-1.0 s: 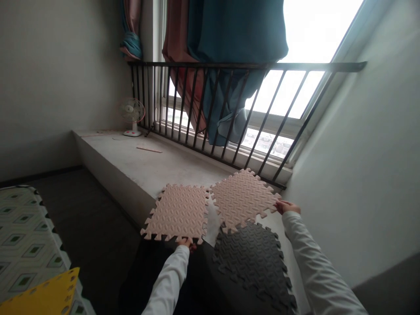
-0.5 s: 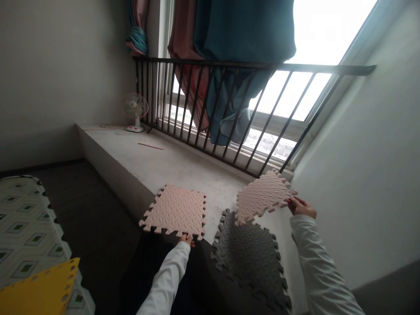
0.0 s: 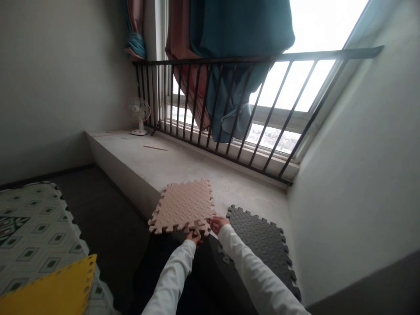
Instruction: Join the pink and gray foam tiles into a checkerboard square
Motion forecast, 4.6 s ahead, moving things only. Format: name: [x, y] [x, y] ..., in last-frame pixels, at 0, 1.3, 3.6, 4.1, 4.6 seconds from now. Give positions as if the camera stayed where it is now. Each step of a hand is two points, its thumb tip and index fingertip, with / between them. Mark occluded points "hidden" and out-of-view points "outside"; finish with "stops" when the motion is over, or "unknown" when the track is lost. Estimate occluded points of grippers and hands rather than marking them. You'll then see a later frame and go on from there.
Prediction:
gray foam tile: [260, 247] [260, 247] [175, 203] [177, 205] [183, 206]
right hand: [210, 216]/[216, 215] [206, 231]/[207, 231] [202, 225]/[202, 215] [202, 225]/[206, 222] [204, 232]/[207, 229]

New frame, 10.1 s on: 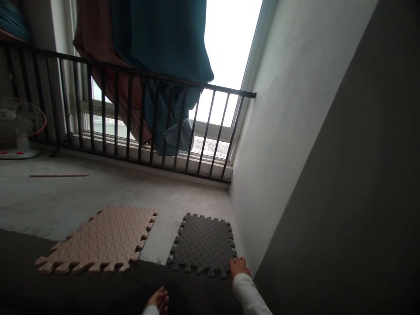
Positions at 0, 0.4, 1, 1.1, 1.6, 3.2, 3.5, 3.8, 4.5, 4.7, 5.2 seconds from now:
pink foam tile: [107, 237] [107, 237] [107, 237] [107, 237] [107, 237] [114, 237] [155, 236] [181, 245] [168, 243] [159, 239] [157, 237]
gray foam tile: [204, 244] [207, 247] [208, 245] [209, 243] [217, 243] stops
right hand: [230, 279]/[226, 260] [198, 294]/[198, 259] [173, 276]/[169, 261] [174, 275]/[170, 259] [182, 274]/[181, 257] [140, 265]/[139, 253] [190, 249]/[181, 241] [217, 262]/[207, 254] [197, 262]/[192, 256] [187, 260]/[183, 254] [181, 262]/[180, 253]

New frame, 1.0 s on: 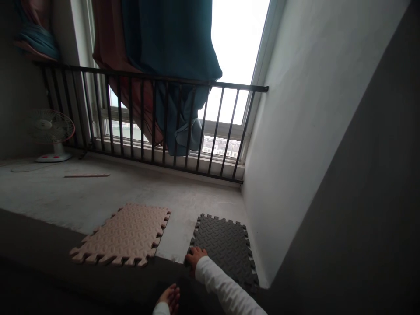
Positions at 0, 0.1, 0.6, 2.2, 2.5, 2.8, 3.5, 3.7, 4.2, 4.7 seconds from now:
pink foam tile: [127, 233] [127, 233] [127, 233] [134, 233] [170, 234] [195, 245] [182, 242] [174, 238] [172, 235] [174, 232]
gray foam tile: [222, 248] [223, 246] [233, 246] stops
left hand: [173, 288]/[174, 285] [172, 289]/[173, 285] [176, 290]/[177, 286] [169, 284]/[171, 284] [170, 288]/[169, 286] [168, 284]/[168, 286] [157, 285]/[153, 285] [157, 285]/[153, 285] [154, 285]/[153, 284] [155, 284]/[156, 283]
right hand: [188, 275]/[184, 259] [189, 274]/[185, 258] [197, 273]/[195, 257] [157, 261]/[156, 250] [204, 249]/[195, 240] [232, 264]/[222, 256] [212, 263]/[206, 256] [202, 260]/[198, 254] [196, 262]/[194, 252] [197, 257]/[194, 255]

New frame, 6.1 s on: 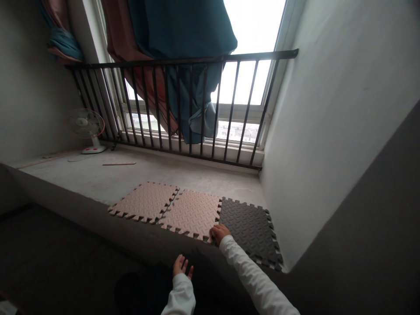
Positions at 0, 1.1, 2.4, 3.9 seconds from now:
right hand: [215, 235]/[211, 234] [215, 233]/[213, 232] [214, 234]/[211, 237] [216, 225]/[215, 222]

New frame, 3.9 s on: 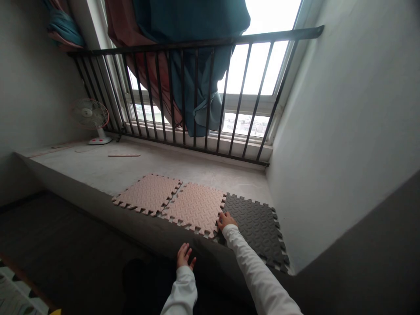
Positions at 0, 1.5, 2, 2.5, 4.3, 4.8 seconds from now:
left hand: [186, 245]/[186, 243] [186, 248]/[186, 244] [186, 248]/[185, 244] [188, 246]/[187, 242] [167, 217]/[163, 214] [164, 207]/[160, 209]
right hand: [219, 221]/[219, 218] [223, 222]/[220, 213] [223, 213]/[223, 204] [224, 215]/[222, 206] [239, 262]/[235, 249] unknown

